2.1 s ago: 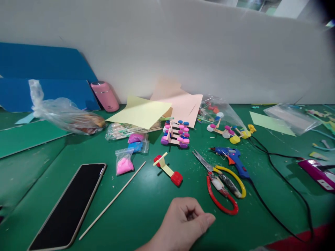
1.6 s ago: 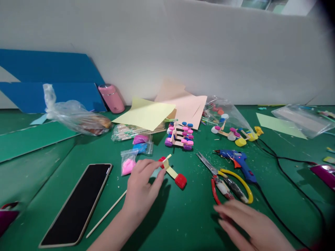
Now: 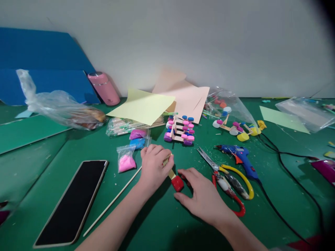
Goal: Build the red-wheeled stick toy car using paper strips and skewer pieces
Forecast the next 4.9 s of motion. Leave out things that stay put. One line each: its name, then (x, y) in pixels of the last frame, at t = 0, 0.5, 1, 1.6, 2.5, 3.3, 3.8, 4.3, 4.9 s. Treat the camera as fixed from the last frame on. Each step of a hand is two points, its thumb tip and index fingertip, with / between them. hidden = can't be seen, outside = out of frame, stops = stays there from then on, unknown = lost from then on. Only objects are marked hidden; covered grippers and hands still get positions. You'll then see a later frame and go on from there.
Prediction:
red-wheeled stick toy car: (172, 175) (169, 170) (169, 167) stops
long wooden skewer: (117, 197) (117, 197) (113, 198) (128, 225) (145, 217) (139, 205) (138, 205) (147, 201) (143, 201)
left hand: (172, 155)/(172, 158) (133, 178)/(133, 174) (127, 187)/(126, 191) (140, 224)/(144, 222) (163, 215)/(169, 212) (155, 203)/(157, 205) (156, 202)/(160, 205) (169, 198)/(171, 195) (170, 195)/(172, 195)
right hand: (177, 192)/(177, 173) (178, 190)/(177, 179) (179, 181)/(180, 174) (183, 173)/(180, 164) (179, 206)/(185, 216) (179, 171)/(175, 172) (195, 173)/(194, 179) (182, 192)/(177, 192) (180, 192)/(175, 190)

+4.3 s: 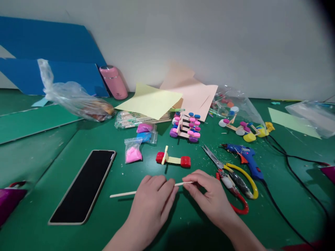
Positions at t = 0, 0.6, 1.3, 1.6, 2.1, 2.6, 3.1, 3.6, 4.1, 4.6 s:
long wooden skewer: (154, 189) (150, 189) (140, 189) (140, 188) (145, 184) (146, 187) (150, 186) (150, 186) (154, 194) (130, 210)
left hand: (174, 188)/(176, 186) (175, 186)/(176, 187) (168, 181)/(169, 180) (169, 181)/(169, 180) (172, 178)/(173, 177) (173, 184)/(175, 176) (176, 184)/(177, 177) (174, 184)/(177, 179) (178, 186)/(179, 187) (169, 203)/(174, 207)
right hand: (187, 184)/(182, 184) (185, 184)/(180, 182) (186, 166)/(183, 157) (185, 167)/(183, 158) (201, 174)/(200, 161) (183, 186)/(182, 174) (185, 183)/(183, 177) (185, 183)/(183, 178) (187, 181)/(184, 178) (178, 192)/(176, 194)

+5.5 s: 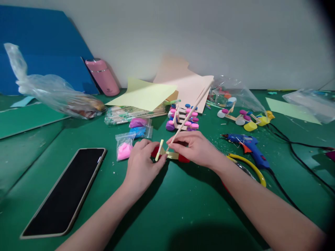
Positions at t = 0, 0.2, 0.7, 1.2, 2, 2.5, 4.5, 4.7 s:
red-wheeled stick toy car: (172, 155) (171, 155) (169, 155) (166, 155) (165, 154) (163, 153) (166, 154) (166, 154)
long wooden skewer: (189, 116) (182, 117) (167, 118) (160, 118) (150, 117) (149, 118) (113, 125) (97, 143)
left hand: (164, 153)/(163, 148) (162, 154)/(163, 151) (162, 155)/(164, 154) (161, 155)/(164, 154) (164, 153)/(166, 156) (164, 151)/(167, 152) unknown
right hand: (171, 145)/(166, 148) (168, 147)/(165, 149) (164, 149)/(164, 150) (162, 151)/(167, 152) (165, 152)/(170, 155) (164, 152)/(169, 155) (166, 149)/(167, 151) (172, 146)/(166, 141)

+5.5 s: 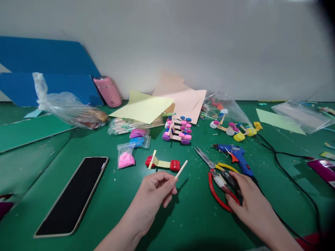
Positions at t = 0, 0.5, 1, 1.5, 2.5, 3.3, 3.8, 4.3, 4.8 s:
long wooden skewer: (162, 202) (165, 198) (161, 188) (163, 189) (161, 191) (161, 197) (157, 201) (158, 196) (155, 205)
red and yellow handled scissors: (221, 179) (233, 184) (225, 193) (215, 205) (215, 207) (218, 213) (214, 215) (211, 214) (210, 213)
left hand: (178, 177)/(177, 186) (181, 174)/(182, 183) (179, 170)/(182, 177) (182, 174)/(189, 178) (182, 174)/(188, 178) (182, 181)/(189, 183) (180, 182)/(185, 189) (181, 179)/(185, 186) (182, 189)/(189, 180)

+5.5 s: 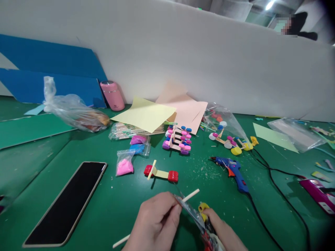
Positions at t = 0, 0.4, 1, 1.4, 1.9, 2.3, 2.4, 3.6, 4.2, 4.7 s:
long wooden skewer: (158, 218) (158, 215) (160, 219) (161, 223) (156, 216) (153, 209) (153, 210) (155, 210) (152, 216) (155, 223)
red and yellow handled scissors: (205, 230) (205, 227) (204, 230) (204, 232) (198, 225) (202, 226) (202, 227) (200, 225) (200, 231) (201, 238)
left hand: (179, 204)/(180, 220) (178, 202)/(180, 213) (181, 205)/(181, 218) (182, 207)/(182, 219) (174, 200)/(174, 214) (175, 201)/(179, 209) (176, 203)/(180, 209) (175, 196)/(174, 209) (176, 200)/(175, 211) (175, 209)/(175, 220)
right hand: (203, 241)/(196, 220) (203, 241)/(197, 215) (205, 236)/(197, 219) (204, 238)/(196, 221) (195, 239)/(189, 213) (199, 239)/(192, 214) (199, 235)/(193, 218) (199, 241)/(192, 213) outside/(192, 219) outside/(193, 228)

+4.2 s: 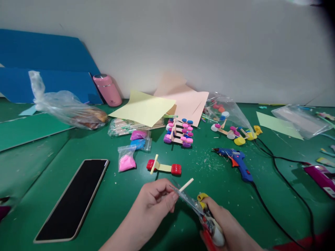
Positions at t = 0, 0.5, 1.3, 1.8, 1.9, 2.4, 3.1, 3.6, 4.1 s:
long wooden skewer: (157, 211) (160, 217) (159, 217) (158, 220) (159, 221) (160, 219) (148, 218) (156, 209) (154, 212)
red and yellow handled scissors: (205, 220) (207, 226) (205, 224) (206, 226) (206, 230) (206, 228) (216, 210) (221, 185) (218, 184)
left hand: (180, 193)/(179, 204) (179, 203)/(180, 212) (177, 202)/(180, 214) (179, 207)/(179, 217) (179, 206)/(179, 218) (182, 205)/(180, 218) (166, 192)/(166, 206) (180, 200)/(181, 211) (173, 204)/(177, 215)
right hand: (207, 239)/(197, 209) (206, 242)/(199, 217) (207, 236)/(197, 209) (206, 239)/(199, 219) (206, 239)/(199, 221) (206, 238)/(198, 220) (212, 218)/(210, 198) (203, 200)/(196, 184) (187, 201)/(189, 208)

